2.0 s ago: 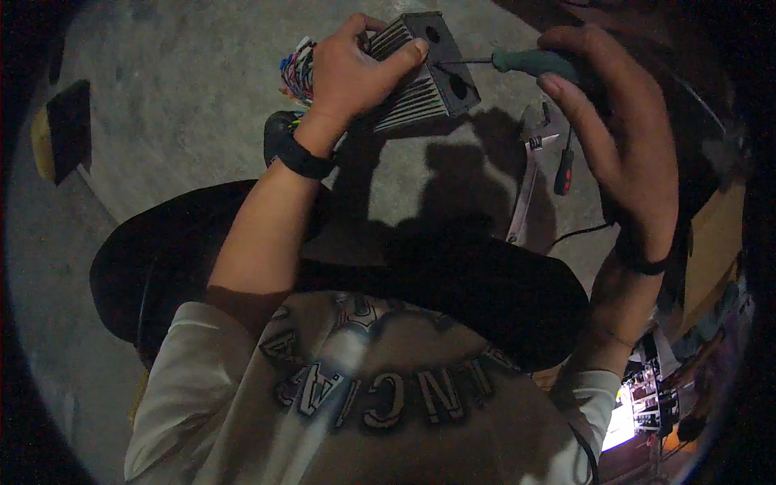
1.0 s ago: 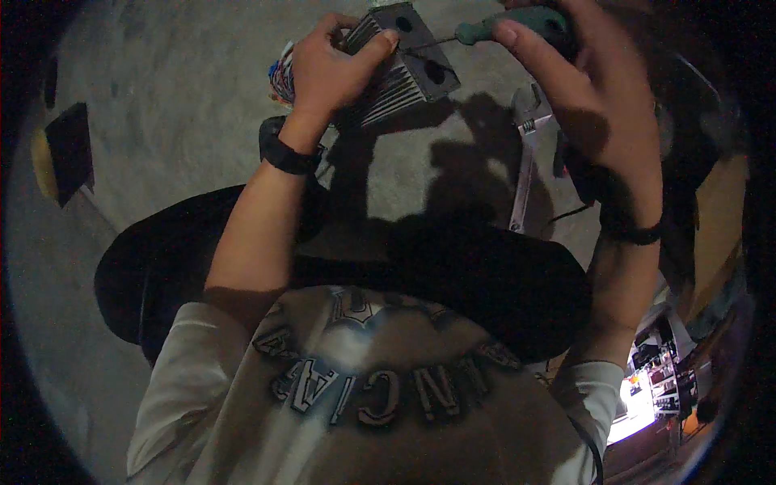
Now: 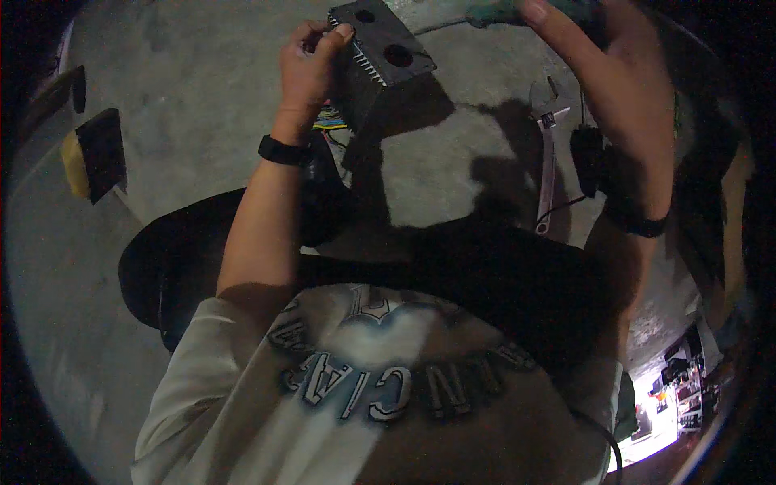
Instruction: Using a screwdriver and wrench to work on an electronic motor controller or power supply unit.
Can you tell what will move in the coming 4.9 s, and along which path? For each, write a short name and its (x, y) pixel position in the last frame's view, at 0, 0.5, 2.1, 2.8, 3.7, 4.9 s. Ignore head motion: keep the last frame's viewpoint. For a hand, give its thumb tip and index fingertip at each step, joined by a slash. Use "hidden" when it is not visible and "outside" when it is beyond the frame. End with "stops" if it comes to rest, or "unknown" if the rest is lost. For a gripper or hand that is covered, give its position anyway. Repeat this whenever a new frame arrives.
grey finned motor controller with coloured wires: (373, 65) (379, 56) (384, 59) (392, 58) (396, 58) (422, 51)
green-handled screwdriver: (500, 12) (544, 49) (554, 50) (550, 55) (536, 56) outside
left hand: (347, 27)/(340, 32) (348, 15)/(347, 22) (356, 20)/(351, 25) (359, 19)/(357, 23) (366, 18)/(364, 24) (397, 27)/(385, 27)
right hand: outside (562, 58)/(577, 36) (579, 48)/(584, 32) (572, 70)/(575, 38) (564, 73)/(558, 31) outside

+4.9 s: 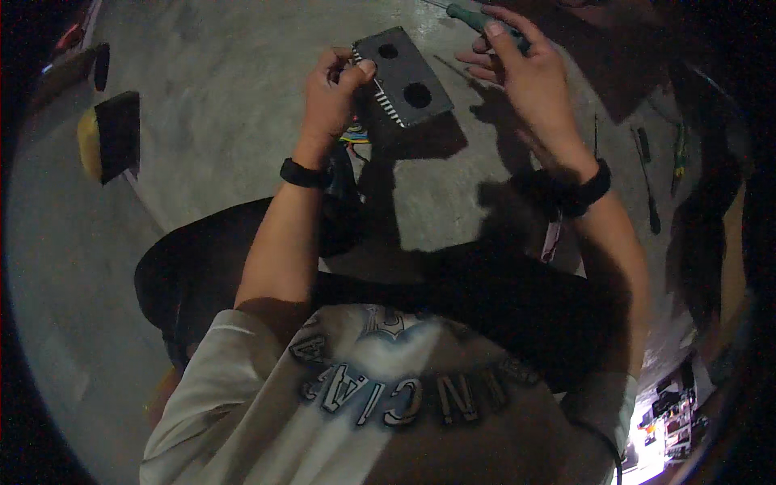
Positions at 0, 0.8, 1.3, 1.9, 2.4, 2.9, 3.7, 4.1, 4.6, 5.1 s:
grey finned motor controller with coloured wires: (395, 85) (387, 76) (384, 72) (405, 74) (463, 84) (456, 80) (415, 91) (417, 88) (407, 56) (407, 55)
green-handled screwdriver: (470, 18) (406, 9) (401, 7) (432, 9) (531, 23) (539, 1) outside (463, 2) outside outside
left hand: (370, 62)/(361, 60) (392, 52)/(345, 61) (388, 57)/(341, 54) (408, 70)/(390, 41) (463, 67)/(449, 45) (457, 62)/(450, 32) (409, 74)/(406, 39) (408, 73)/(404, 39) (404, 41)/(397, 7) (411, 33)/(408, 6)
right hand: (490, 27)/(482, 16) (434, 13)/(422, 5) (426, 13)/(415, 0) (473, 23)/(457, 6) (557, 28)/(557, 13) outside (490, 4)/outside (535, 37)/outside outside outside

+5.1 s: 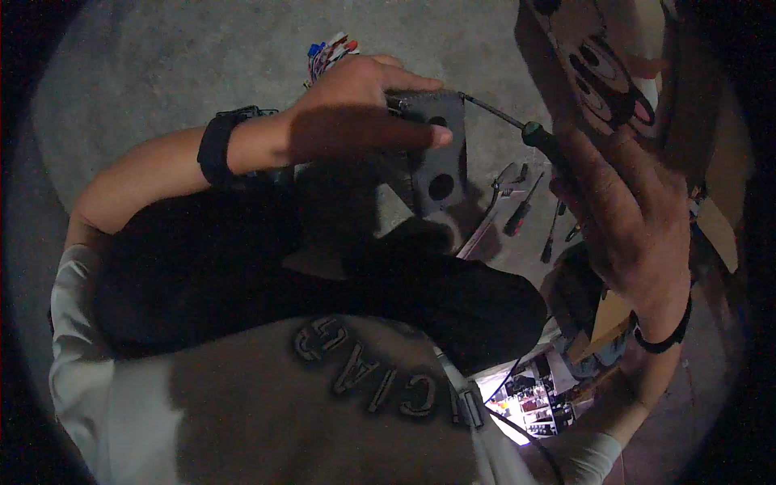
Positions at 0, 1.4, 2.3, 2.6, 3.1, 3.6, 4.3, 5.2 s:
grey finned motor controller with coloured wires: (416, 150) (425, 150) (412, 157) (422, 157) (413, 154) (413, 153) (413, 154) (421, 127)
green-handled screwdriver: (543, 141) (560, 120) (521, 151) (532, 153) (525, 146) (522, 142) (540, 147) (546, 185)
left hand: (434, 141)/(430, 88) (447, 137)/(442, 95) (448, 140)/(440, 98) (456, 138)/(452, 99) (449, 136)/(438, 93) (450, 136)/(438, 88) (450, 137)/(438, 91) (445, 108)/(426, 83)
right hand: (582, 185)/(571, 136) (584, 135)/(595, 111) (544, 182)/(556, 146) (554, 185)/(568, 149) (549, 181)/(561, 143) (553, 183)/(557, 135) (567, 193)/(562, 152) (565, 217)/(579, 181)

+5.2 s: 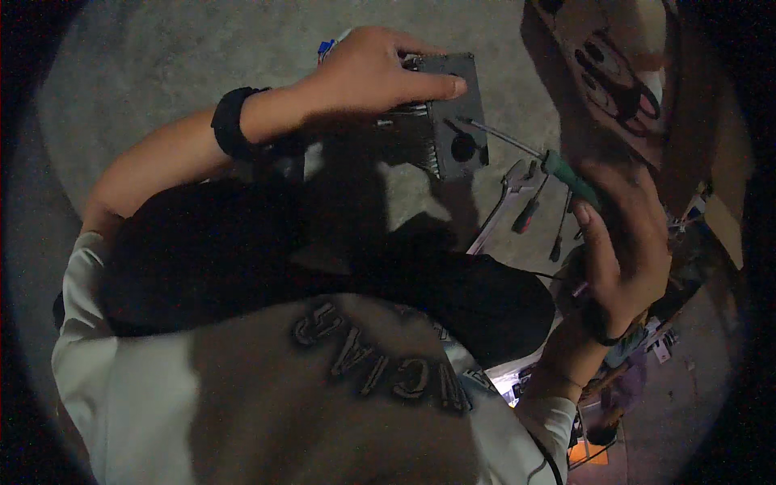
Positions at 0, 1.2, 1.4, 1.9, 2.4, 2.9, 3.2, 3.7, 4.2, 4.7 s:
grey finned motor controller with coloured wires: (427, 114) (429, 115) (430, 115) (435, 127) (439, 127) (443, 130) (446, 128) (434, 119) (440, 125) (441, 114)
green-handled screwdriver: (558, 167) (542, 162) (537, 159) (539, 164) (546, 165) (556, 168) (551, 172) (539, 147) (548, 161) (552, 149)
left hand: (451, 93)/(431, 70) (463, 90)/(436, 60) (466, 92)/(440, 59) (477, 103)/(458, 68) (482, 106)/(457, 69) (485, 103)/(465, 68) (490, 107)/(467, 73) (477, 94)/(456, 65) (478, 98)/(456, 68) (479, 88)/(454, 60)
right hand: (578, 201)/(591, 162) (562, 198)/(561, 156) (571, 204)/(558, 156) (571, 205)/(558, 159) (588, 211)/(577, 157) (575, 199)/(580, 154) (591, 218)/(574, 164) (584, 195)/(570, 147) (578, 199)/(570, 148) (580, 192)/(573, 144)

